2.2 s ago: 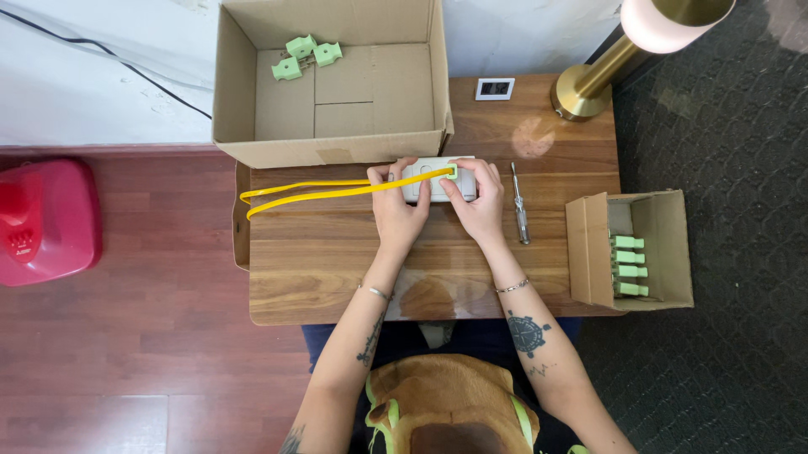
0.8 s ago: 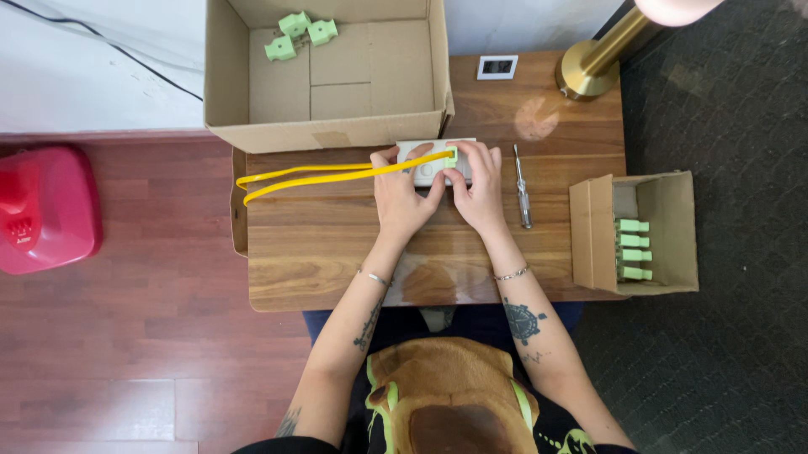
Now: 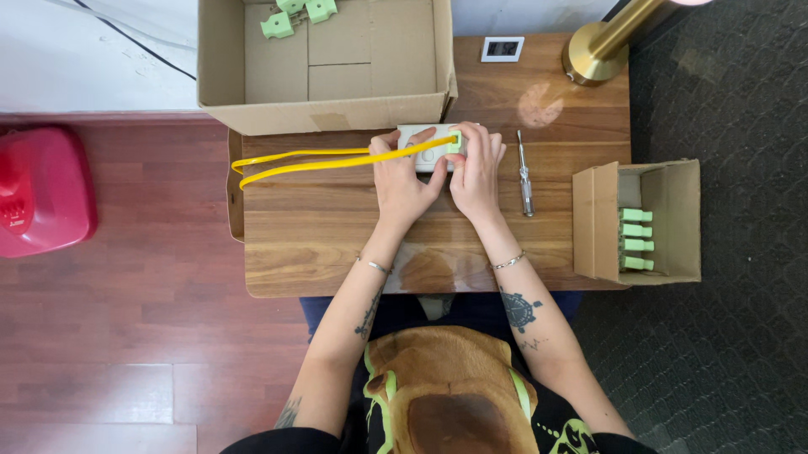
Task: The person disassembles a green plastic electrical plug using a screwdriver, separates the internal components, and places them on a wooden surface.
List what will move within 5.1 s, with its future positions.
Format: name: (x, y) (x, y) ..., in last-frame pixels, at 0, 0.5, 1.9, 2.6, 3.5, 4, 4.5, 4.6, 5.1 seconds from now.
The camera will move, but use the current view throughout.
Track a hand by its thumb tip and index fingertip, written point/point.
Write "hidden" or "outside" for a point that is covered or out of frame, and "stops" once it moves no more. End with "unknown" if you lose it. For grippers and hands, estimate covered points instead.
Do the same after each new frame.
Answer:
green plug body: (454, 143) (462, 179) (460, 209) stops
clear-handled screwdriver: (524, 175) (524, 175) (519, 179) (488, 201) (479, 194) (479, 197) (482, 195) (483, 195) (472, 196)
yellow cable: (313, 165) (314, 183) (313, 196) stops
left hand: (445, 162)/(432, 129) (460, 215)/(455, 211) (460, 219)/(459, 200) stops
right hand: (447, 152)/(453, 130) (457, 188)/(466, 164) (514, 198)/(533, 201) (484, 195)/(496, 189) (465, 190)/(488, 194) (464, 195)/(478, 192) (483, 196)/(472, 165) (470, 201)/(476, 176) (473, 195)/(458, 188)

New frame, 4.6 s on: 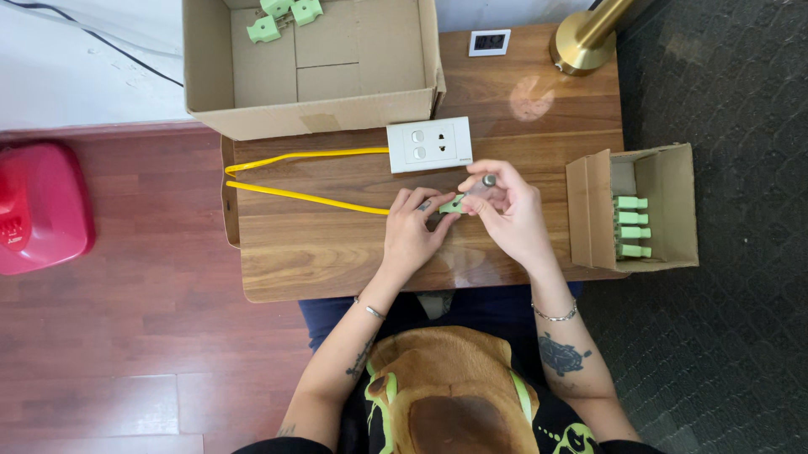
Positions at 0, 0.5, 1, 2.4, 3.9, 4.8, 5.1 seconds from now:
right hand: (463, 196)/(469, 170) (466, 190)/(451, 183) (457, 205)/(466, 192) (451, 209)/(462, 193) (449, 205)/(468, 189) (461, 195)/(457, 187) (460, 197)/(460, 166)

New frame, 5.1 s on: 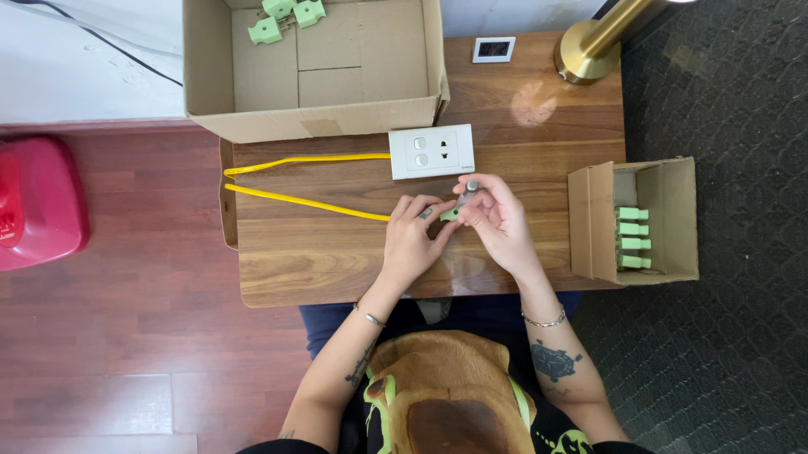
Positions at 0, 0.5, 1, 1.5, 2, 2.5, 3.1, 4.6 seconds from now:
green plug cover: hidden hidden hidden hidden hidden (454, 224) (456, 225) (464, 205)
clear-handled screwdriver: (466, 195) (485, 202) (525, 174) (520, 169) stops
left hand: (456, 222)/(454, 203) (455, 223)/(455, 204) (454, 225)/(452, 204) (453, 226)/(451, 205) (452, 237)/(451, 216) (429, 233)/(431, 225) stops
right hand: (462, 207)/(462, 175) (482, 201)/(481, 187) (523, 186)/(529, 185) (512, 197)/(509, 195) (460, 231)/(464, 210) (458, 234)/(459, 215) (459, 236)/(459, 215) (476, 211)/(471, 211)

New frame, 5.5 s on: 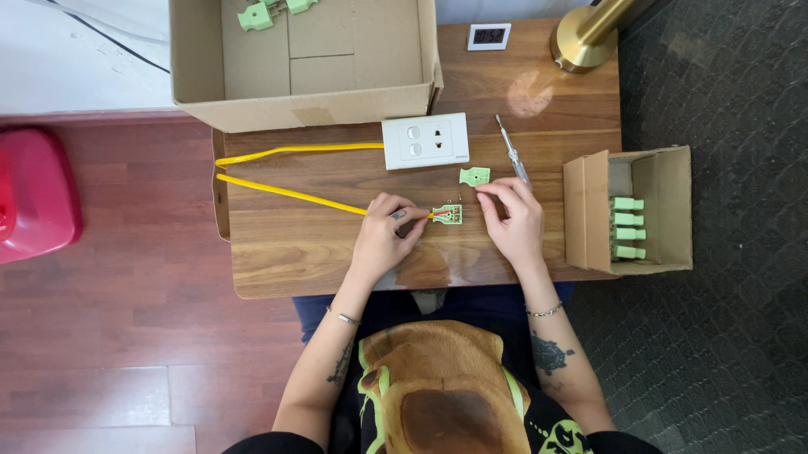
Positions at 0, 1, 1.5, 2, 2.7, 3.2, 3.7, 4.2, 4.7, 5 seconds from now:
brass plug pin: hidden hidden hidden (463, 218) (470, 200) (470, 199) hidden hidden hidden hidden
left hand: (421, 222)/(426, 216) (422, 222)/(427, 216) (422, 222)/(427, 216) (421, 223)/(427, 217) (422, 222)/(427, 216) (421, 223)/(426, 217) (417, 223)/(427, 218) (410, 204)/(408, 208) (423, 178)/(418, 192) (410, 186)/(406, 200)
right hand: (481, 194)/(478, 190) (480, 199)/(479, 199) (485, 196)/(483, 195) (464, 220)/(467, 218) (478, 204)/(477, 206) (478, 203)/(477, 204) (457, 222)/(460, 208) stops

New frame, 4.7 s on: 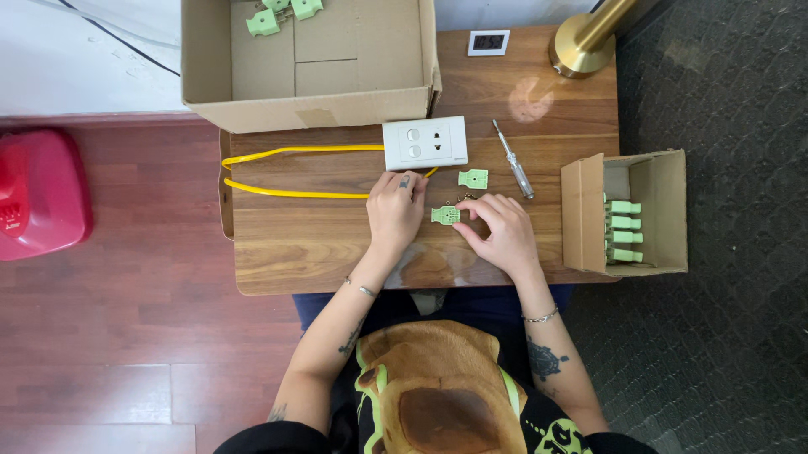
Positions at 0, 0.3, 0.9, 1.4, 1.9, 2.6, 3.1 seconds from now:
brass plug pin: hidden hidden hidden (470, 201) (469, 202) (459, 220) (461, 220)
left hand: (422, 179)/(417, 192) (409, 187)/(405, 200) (437, 218)/(436, 207) (444, 225)/(444, 207) stops
right hand: (456, 224)/(458, 210) (456, 224)/(458, 210) (456, 224)/(458, 209) (476, 205)/(476, 202) (474, 206)/(475, 205) (462, 220)/(463, 220) (472, 206)/(473, 207)

